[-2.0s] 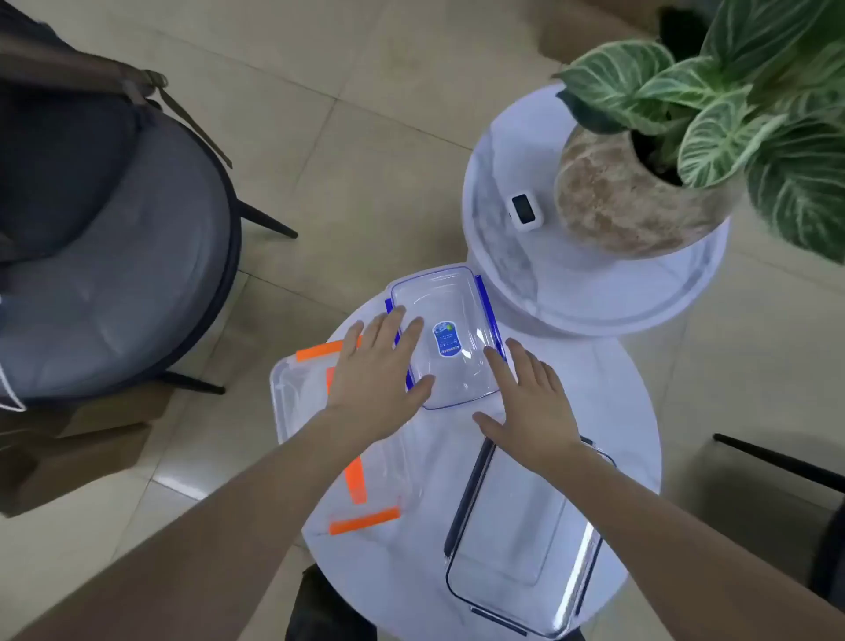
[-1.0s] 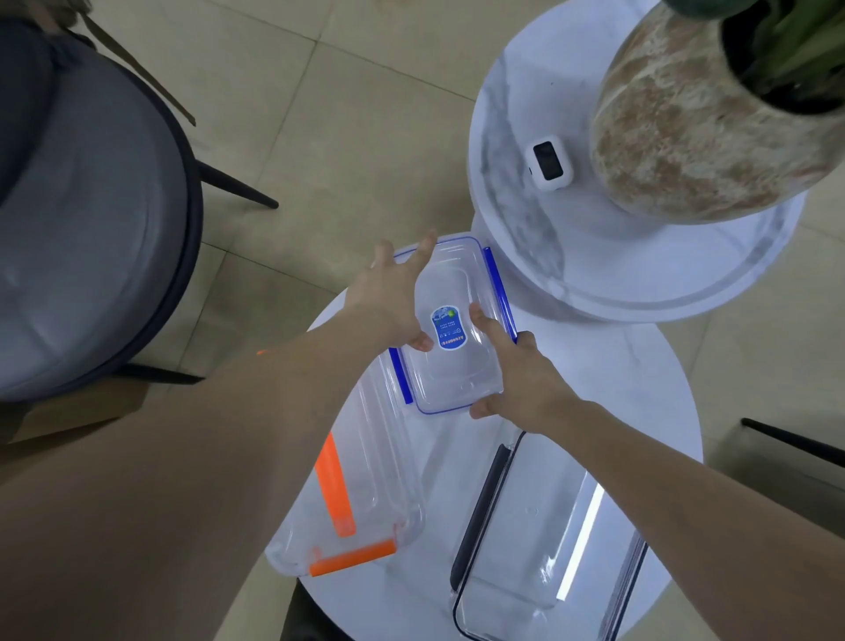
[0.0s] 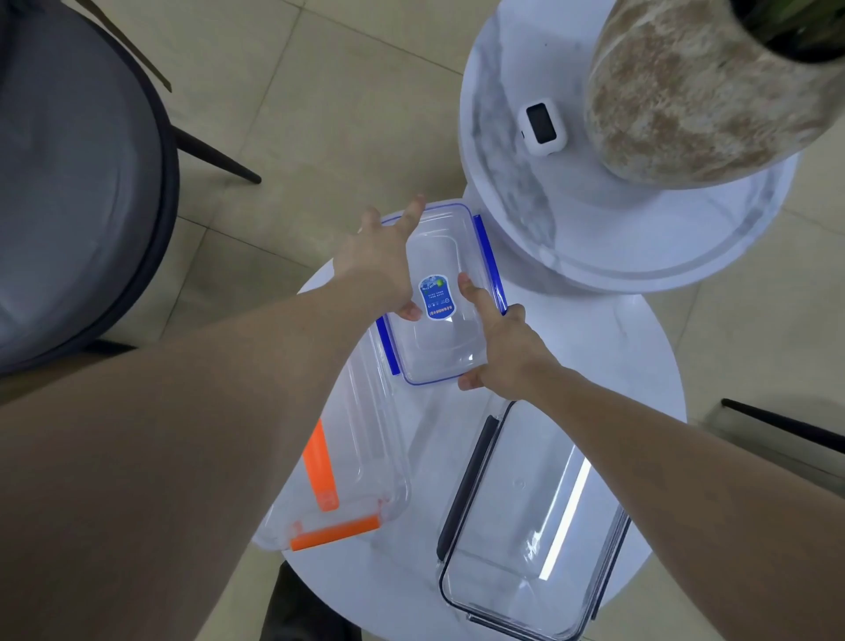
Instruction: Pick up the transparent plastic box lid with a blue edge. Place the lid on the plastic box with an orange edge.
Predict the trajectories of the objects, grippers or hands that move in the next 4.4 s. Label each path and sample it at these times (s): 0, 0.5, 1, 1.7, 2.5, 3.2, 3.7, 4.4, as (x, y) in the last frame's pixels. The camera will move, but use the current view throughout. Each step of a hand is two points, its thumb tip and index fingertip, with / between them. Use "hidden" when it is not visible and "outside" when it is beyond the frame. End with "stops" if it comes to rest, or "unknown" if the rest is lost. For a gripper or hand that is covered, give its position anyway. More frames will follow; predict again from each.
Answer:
clear plastic box with blue-edged lid: (437, 295) (436, 296) (437, 290) (454, 283) (398, 349) (283, 397) (246, 460) (265, 457)
left hand: (416, 317)/(418, 194) (419, 321)/(413, 198) (420, 311)/(403, 178) (433, 306)/(328, 143) (344, 400)/(335, 353) (209, 459)/(220, 394) (211, 514)/(204, 447) (232, 499)/(223, 445)
right hand: (465, 384)/(466, 274) (461, 385)/(464, 275) (471, 381)/(470, 262) (500, 416)/(508, 239) (465, 473)/(581, 289) (408, 443)/(425, 412) (354, 486)/(370, 465) (361, 482)/(373, 455)

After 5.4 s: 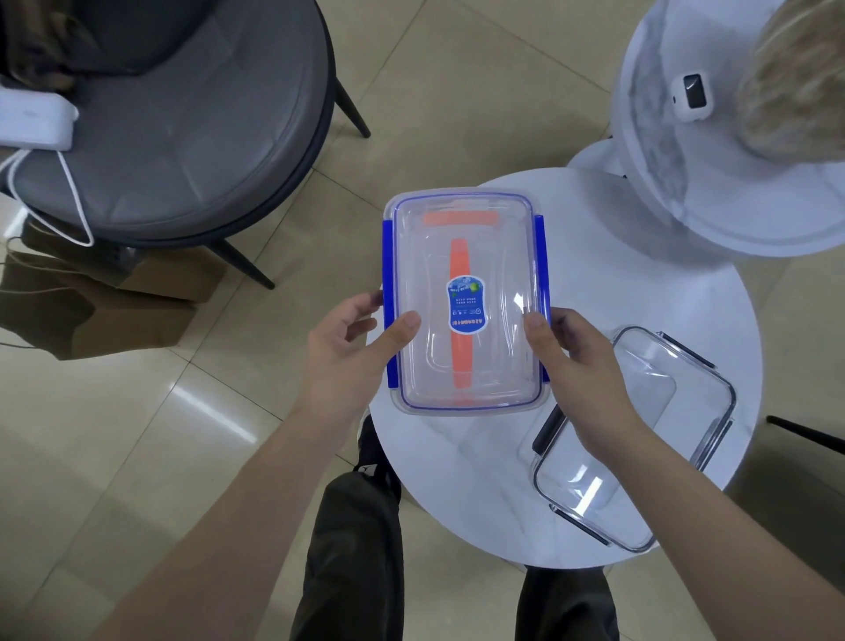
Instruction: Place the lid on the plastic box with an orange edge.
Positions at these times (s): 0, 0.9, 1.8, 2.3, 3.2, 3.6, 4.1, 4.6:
clear plastic box with blue-edged lid: (465, 301) (465, 295) (470, 297) (470, 294) (474, 287) (472, 285) (480, 279) (521, 263)
clear plastic box with orange handle and clips: (461, 338) (461, 338) (461, 338) (461, 338) (464, 316) (462, 314) (468, 310) (503, 295)
left hand: (412, 310)/(387, 294) (410, 314)/(396, 294) (430, 410)/(393, 376) (440, 397)/(406, 372) (415, 399)/(405, 373) (416, 405)/(404, 374) (418, 401)/(410, 371) (430, 402)/(429, 364)
right hand: (532, 311)/(522, 316) (533, 313)/(525, 301) (521, 401)/(518, 372) (509, 391)/(505, 368) (513, 394)/(514, 372) (512, 398)/(516, 373) (520, 402)/(524, 374) (557, 410)/(558, 382)

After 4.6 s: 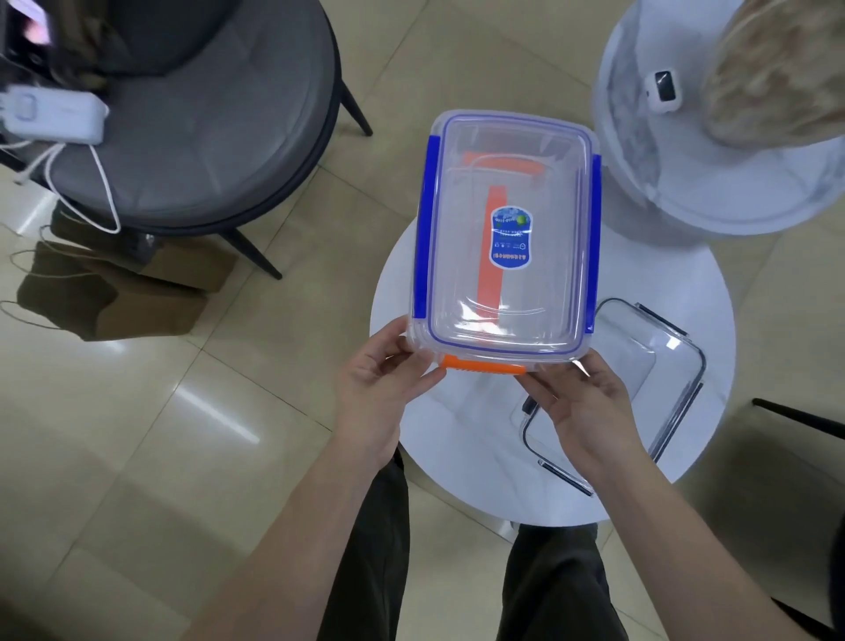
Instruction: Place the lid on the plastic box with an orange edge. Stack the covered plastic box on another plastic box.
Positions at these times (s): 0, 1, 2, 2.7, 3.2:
clear plastic box with blue-edged lid: (508, 237) (724, 355) (750, 427) (740, 424) (741, 390)
clear plastic box with orange handle and clips: (492, 264) (656, 361) (664, 415) (651, 413) (655, 388)
left hand: (428, 354)/(427, 322) (571, 429)/(580, 389) (604, 471)/(586, 424) (591, 471)/(580, 427) (555, 469)/(552, 432)
right hand: (539, 363)/(541, 341) (698, 494)/(679, 455) (701, 547)/(701, 507) (687, 544)/(682, 505) (689, 554)/(646, 528)

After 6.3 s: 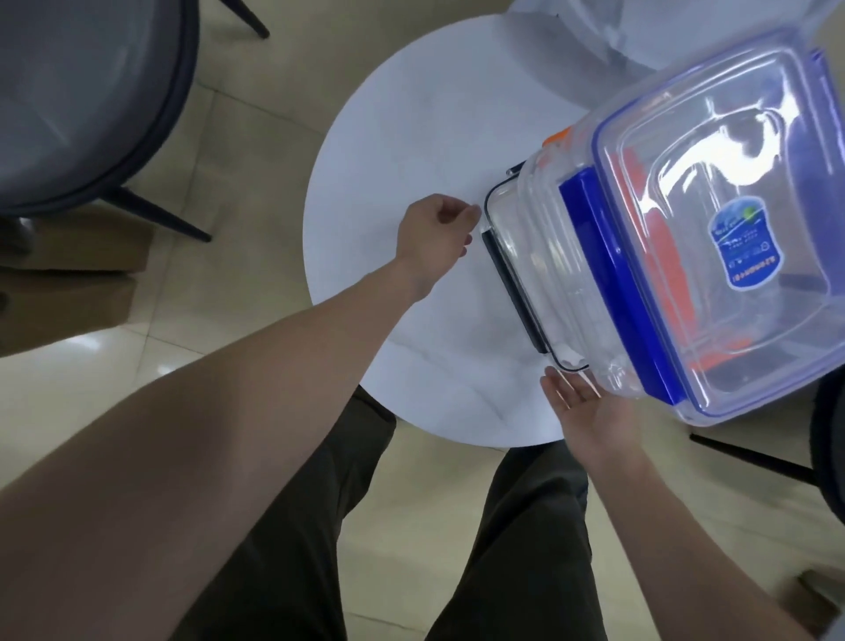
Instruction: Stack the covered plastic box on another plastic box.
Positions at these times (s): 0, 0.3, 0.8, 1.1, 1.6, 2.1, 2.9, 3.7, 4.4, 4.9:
clear plastic box with blue-edged lid: (739, 238) (740, 240) (745, 258) (750, 279) (755, 283) (807, 268) outside outside outside outside
clear plastic box with orange handle and clips: (634, 264) (631, 264) (640, 276) (650, 279) (656, 280) (679, 267) (745, 226) (796, 198) (801, 181) (795, 178)
clear plastic box with black clips: (561, 271) (564, 263) (572, 274) (594, 289) hidden hidden (697, 278) (756, 243) (758, 225) (753, 219)
left hand: (472, 210)/(468, 220) (488, 199)/(478, 211) (489, 234)/(474, 235) (497, 264)/(476, 264) (516, 299)/(490, 291) (537, 308)/(526, 293) (578, 234)/(563, 231) (637, 176)/(628, 174) (636, 150)/(631, 148) (632, 151)/(624, 149)
right hand: (595, 374)/(569, 370) (548, 354)/(534, 353) (563, 360)/(541, 357) (590, 366)/(568, 364) (622, 366)/(611, 361) (648, 346)/(639, 336) (680, 335)/(654, 336) (706, 307)/(679, 310) (693, 293)/(675, 301) (695, 290)/(666, 298)

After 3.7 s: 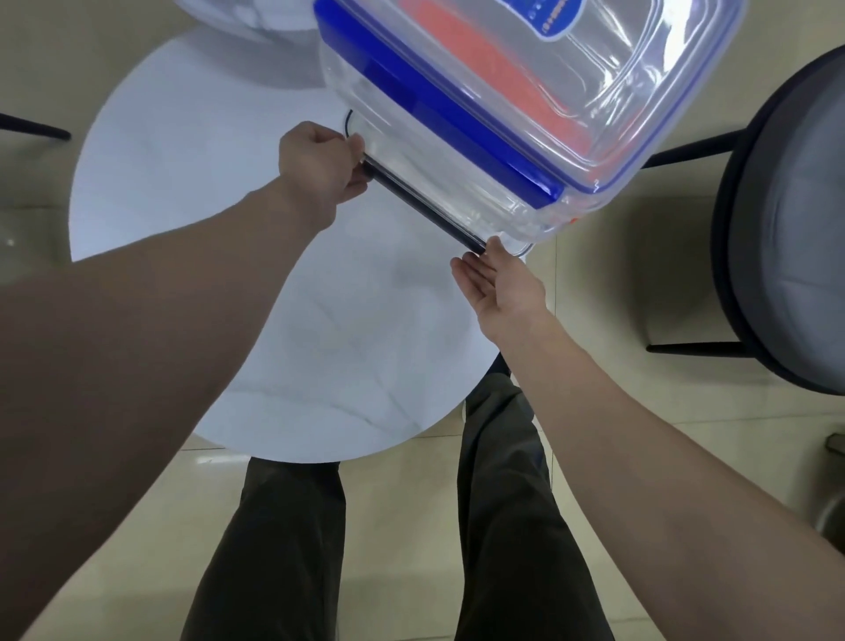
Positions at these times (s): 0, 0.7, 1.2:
clear plastic box with blue-edged lid: (541, 26) (530, 7) (524, 6)
clear plastic box with orange handle and clips: (482, 99) (476, 82) (471, 83)
clear plastic box with black clips: (446, 165) (438, 149) (433, 147)
left hand: (353, 139)/(344, 140) (339, 113)/(334, 113) (337, 116)/(330, 117)
right hand: (484, 239)/(471, 251) (464, 230)/(455, 245) (463, 227)/(451, 244)

